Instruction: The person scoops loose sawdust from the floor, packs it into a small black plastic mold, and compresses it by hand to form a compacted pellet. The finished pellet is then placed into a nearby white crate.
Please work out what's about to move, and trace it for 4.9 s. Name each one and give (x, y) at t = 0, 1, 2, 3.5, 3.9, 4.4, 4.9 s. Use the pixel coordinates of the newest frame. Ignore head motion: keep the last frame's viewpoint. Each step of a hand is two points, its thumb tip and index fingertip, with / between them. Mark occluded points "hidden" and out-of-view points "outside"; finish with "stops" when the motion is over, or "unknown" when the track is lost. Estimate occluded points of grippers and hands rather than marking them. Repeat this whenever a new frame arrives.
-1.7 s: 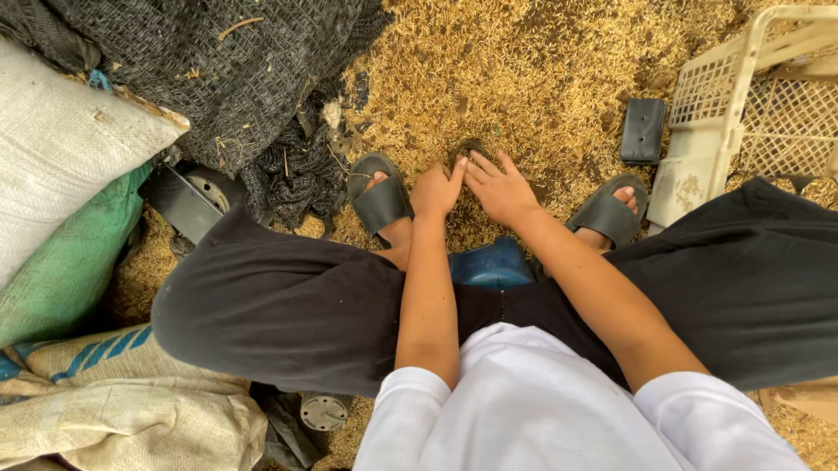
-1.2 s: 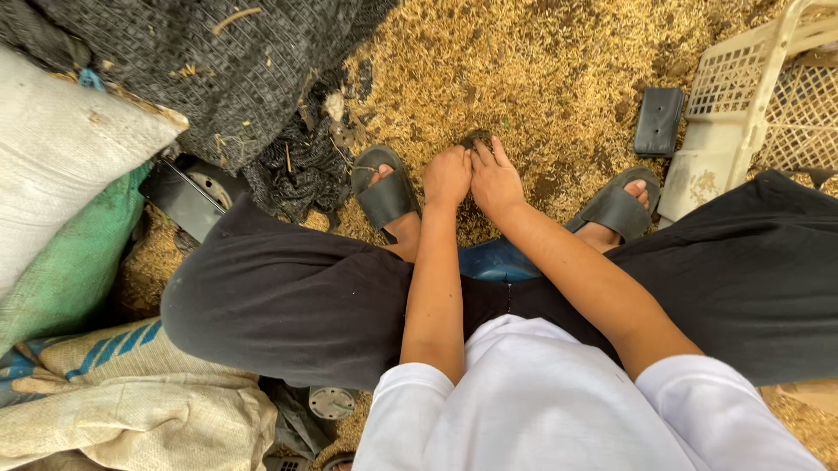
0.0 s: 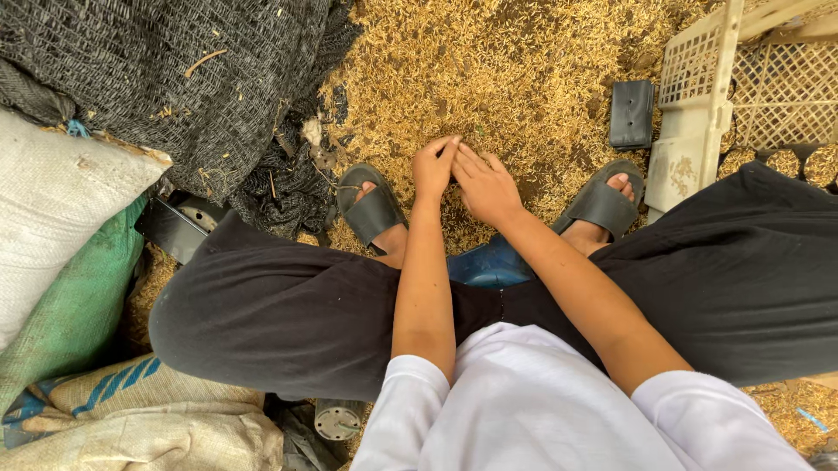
left hand: (458, 134)/(459, 128) (433, 135)/(431, 136) (418, 148)/(398, 139) (462, 145)/(462, 116) (445, 180)/(410, 166) (458, 200)/(458, 206) (462, 200)/(451, 194)
right hand: (463, 189)/(454, 155) (454, 193)/(454, 156) (543, 107)/(555, 80) (489, 134)/(482, 117) (527, 169)/(540, 141) (475, 191)/(492, 172) (458, 188)/(464, 173)

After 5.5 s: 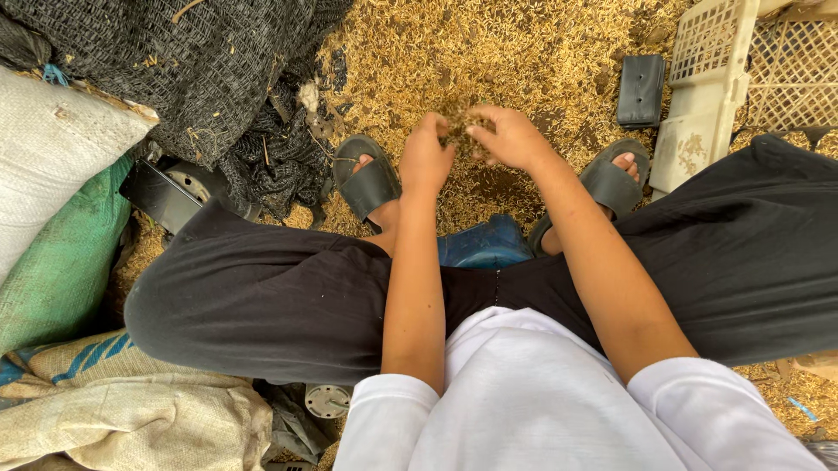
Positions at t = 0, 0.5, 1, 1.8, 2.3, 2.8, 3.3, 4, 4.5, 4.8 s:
left hand: (456, 145)/(448, 124) (447, 139)/(439, 130) (447, 132)/(439, 136) (463, 134)/(455, 124) (464, 130)/(464, 117) (458, 178)/(444, 151) (464, 161)/(471, 149) (439, 125)/(432, 134) (457, 130)/(446, 144) (454, 132)/(450, 142)
right hand: (470, 129)/(469, 119) (480, 120)/(478, 115) (466, 149)/(469, 144) (481, 131)/(497, 128) (478, 134)/(478, 128) (481, 153)/(493, 126) (481, 158)/(473, 153) (491, 143)/(490, 130) (451, 186)/(470, 128) (464, 196)/(461, 133)

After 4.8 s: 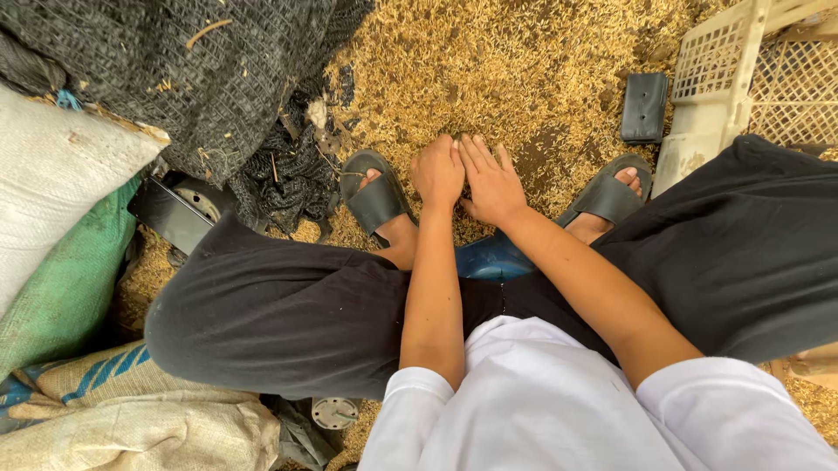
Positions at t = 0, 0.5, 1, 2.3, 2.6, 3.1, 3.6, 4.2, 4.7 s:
small black plastic bag: (462, 154) (461, 146) (470, 146) (459, 149) (461, 153) (458, 148) (457, 151) (458, 157) (439, 133)
left hand: (454, 141)/(450, 150) (429, 119)/(431, 121) (452, 122)/(447, 114) (436, 133)/(432, 158) (449, 137)/(442, 151) (430, 126)/(436, 154) (456, 163)/(455, 179) (454, 121)/(441, 104) (432, 115)/(431, 108)
right hand: (464, 203)/(461, 141) (467, 192)/(451, 163) (479, 181)/(488, 133) (474, 173)/(458, 142) (474, 182)/(454, 146) (467, 147)/(462, 131) (460, 168)/(459, 164) (476, 143)/(481, 138) (439, 126)/(441, 111)

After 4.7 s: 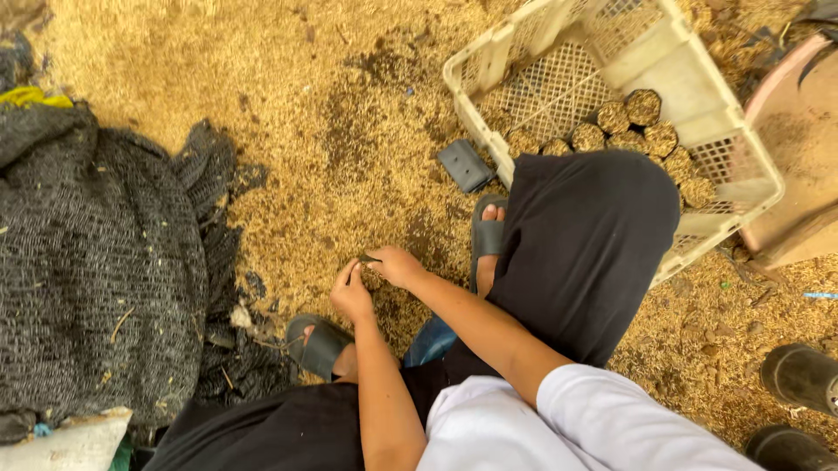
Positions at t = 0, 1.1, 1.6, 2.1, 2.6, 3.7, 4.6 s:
small black plastic bag: (371, 268) (478, 130) (478, 132) (495, 113) hidden hidden hidden
small black plastic bag: hidden hidden hidden (476, 173) (486, 163) (399, 194) (338, 221)
left hand: (356, 260)/(353, 255) (344, 285)/(353, 269) (358, 287)/(366, 277) (379, 259)/(384, 253) (355, 266)/(324, 263) (182, 374)/(178, 351) (353, 231)/(351, 228)
right hand: (366, 264)/(363, 252) (475, 116)/(477, 111) (465, 140)/(480, 117) (451, 203)/(461, 172) (492, 175)/(491, 170) (413, 190)/(409, 183) (359, 224)/(359, 224)

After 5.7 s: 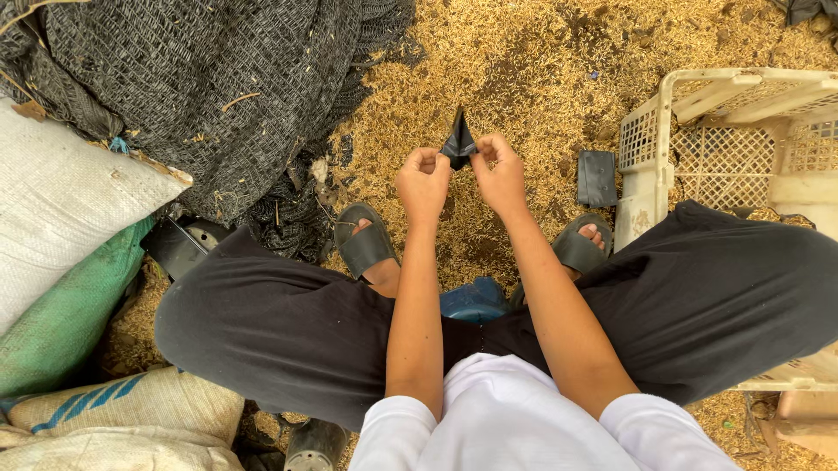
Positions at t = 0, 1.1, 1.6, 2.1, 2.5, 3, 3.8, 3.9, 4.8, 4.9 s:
small black plastic bag: (458, 141) (460, 156) (462, 155) (459, 156) (464, 151) (465, 158) (467, 155) (461, 157) (473, 172) (471, 174)
left hand: (441, 154)/(441, 153) (441, 162)/(441, 145) (449, 157)/(446, 143) (455, 159)/(433, 143) (460, 164)/(425, 132) (436, 155)/(439, 145) (459, 161)/(445, 135) (448, 166)/(448, 136) (456, 178)/(435, 158) (454, 185)/(426, 172)
right hand: (470, 155)/(474, 153) (472, 161)/(471, 147) (482, 163)/(486, 143) (476, 155)/(481, 143) (463, 154)/(484, 138) (474, 147)/(484, 149) (475, 154)/(497, 137) (468, 157)/(490, 132) (488, 167)/(486, 163) (483, 170)/(481, 168)

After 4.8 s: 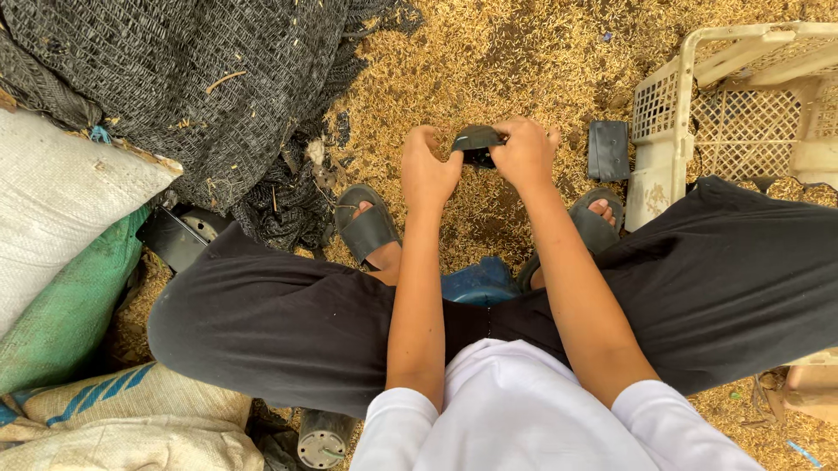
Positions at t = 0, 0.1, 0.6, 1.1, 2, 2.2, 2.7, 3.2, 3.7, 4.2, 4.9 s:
small black plastic bag: (477, 145) (475, 148) (466, 167) (452, 183) (454, 187) (438, 183) (408, 171) (404, 186) (441, 176) (445, 177) (438, 177)
left hand: (459, 152)/(436, 131) (457, 160)/(427, 147) (451, 165)/(441, 164) (440, 175)/(435, 161) (442, 187)/(448, 182) (421, 183)/(424, 170) (404, 186)/(391, 158) (396, 200)/(388, 173) (444, 183)/(435, 152) (447, 188)/(436, 156) (441, 191)/(429, 157)
right hand: (492, 139)/(490, 135) (487, 142)/(485, 140) (477, 160)/(479, 142) (454, 202)/(453, 185) (458, 203)/(452, 192) (442, 198)/(453, 179) (478, 170)/(490, 158) (444, 194)/(436, 158) (446, 147)/(463, 143) (460, 173)/(454, 156) (442, 180)/(436, 172)

